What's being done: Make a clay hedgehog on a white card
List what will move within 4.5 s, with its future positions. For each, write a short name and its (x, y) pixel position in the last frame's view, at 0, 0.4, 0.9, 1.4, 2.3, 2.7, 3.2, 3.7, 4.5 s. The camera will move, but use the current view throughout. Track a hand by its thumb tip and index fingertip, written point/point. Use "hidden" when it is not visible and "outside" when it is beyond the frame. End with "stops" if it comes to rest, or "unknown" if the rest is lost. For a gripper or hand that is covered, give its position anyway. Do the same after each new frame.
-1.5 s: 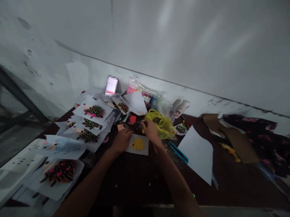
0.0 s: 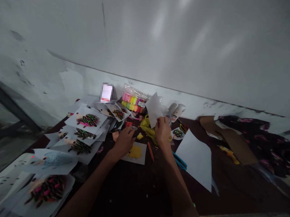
blank white card: (154, 109) (144, 114) (142, 122) (147, 123) (151, 123) (151, 123) (151, 123) (151, 123) (138, 122)
right hand: (159, 122)/(156, 120) (148, 128)/(145, 126) (141, 133)/(140, 134) (140, 126)/(137, 122) (140, 122)/(138, 121) (126, 123)/(127, 121) (132, 120)/(132, 120) (139, 116)/(138, 112) (137, 121)/(133, 117)

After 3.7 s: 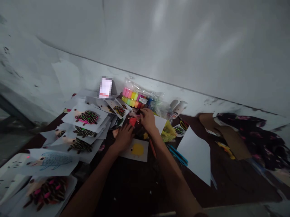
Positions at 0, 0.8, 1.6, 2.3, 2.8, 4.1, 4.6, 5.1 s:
blank white card: (159, 124) (143, 120) (151, 123) stops
left hand: (132, 134)/(135, 128) (132, 132)/(136, 122) (137, 130)/(137, 123) (139, 124)/(141, 120) (139, 125)/(140, 121) (138, 129)/(141, 122) (138, 129)/(140, 124) (149, 109)/(148, 111)
right hand: (141, 113)/(140, 109) (138, 118)/(134, 114) (152, 112)/(150, 110) (156, 104)/(159, 101) (158, 102)/(159, 100) (162, 105)/(160, 105) (157, 108)/(161, 103) (156, 108)/(157, 109)

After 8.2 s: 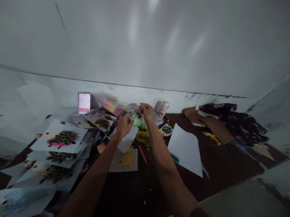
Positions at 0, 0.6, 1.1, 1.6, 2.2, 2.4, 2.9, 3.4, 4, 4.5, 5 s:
left hand: (133, 120)/(131, 122) (133, 122)/(133, 122) (123, 114)/(121, 117) (124, 114)/(124, 116) (119, 118)/(117, 119) stops
right hand: (141, 105)/(139, 104) (133, 107)/(131, 107) (135, 107)/(135, 103) (131, 117)/(127, 110) (136, 106)/(135, 108) (135, 107)/(133, 104) (123, 116)/(125, 114) (127, 114)/(127, 110) (130, 114)/(127, 110) (129, 117)/(128, 110) (133, 125)/(128, 112)

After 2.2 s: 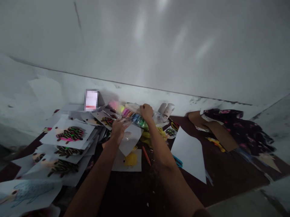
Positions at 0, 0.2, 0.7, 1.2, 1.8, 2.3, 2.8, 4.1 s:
right hand: (142, 107)/(141, 108) (141, 108)/(139, 105) (129, 116)/(131, 114) (133, 114)/(133, 110) (135, 115)/(133, 110) (135, 118)/(134, 110) (138, 125)/(134, 112) (145, 119)/(143, 112)

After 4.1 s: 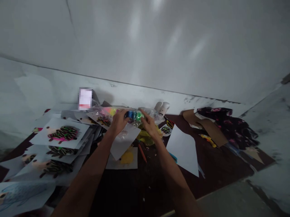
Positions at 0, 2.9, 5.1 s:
clear plastic bag of colored clay packs: (121, 115) (126, 94) (121, 101)
long wrapped pack of multicolored clay: (123, 115) (113, 106) (132, 115)
left hand: (127, 117)/(131, 111) (94, 100)/(104, 100) (114, 109)/(124, 115)
right hand: (140, 117)/(139, 110) (143, 99)/(143, 100) (145, 102)/(145, 103)

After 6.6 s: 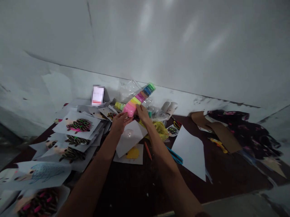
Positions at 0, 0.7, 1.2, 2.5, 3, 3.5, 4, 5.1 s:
long wrapped pack of multicolored clay: (139, 99) (139, 107) (140, 109) (138, 109) (138, 108) (137, 109) (139, 110) (139, 108)
left hand: (129, 112)/(125, 113) (132, 116)/(129, 116) (134, 111)/(136, 116) (132, 109)/(132, 113) (141, 117)/(136, 106) (138, 117)/(135, 107) (138, 119)/(136, 112) (136, 114)/(134, 111)
right hand: (135, 103)/(136, 107) (134, 115)/(138, 119) (137, 120)/(137, 118) (140, 118)/(138, 121) (140, 115)/(138, 114) (142, 113)/(141, 117) (140, 113)/(140, 117) (135, 115)/(137, 117)

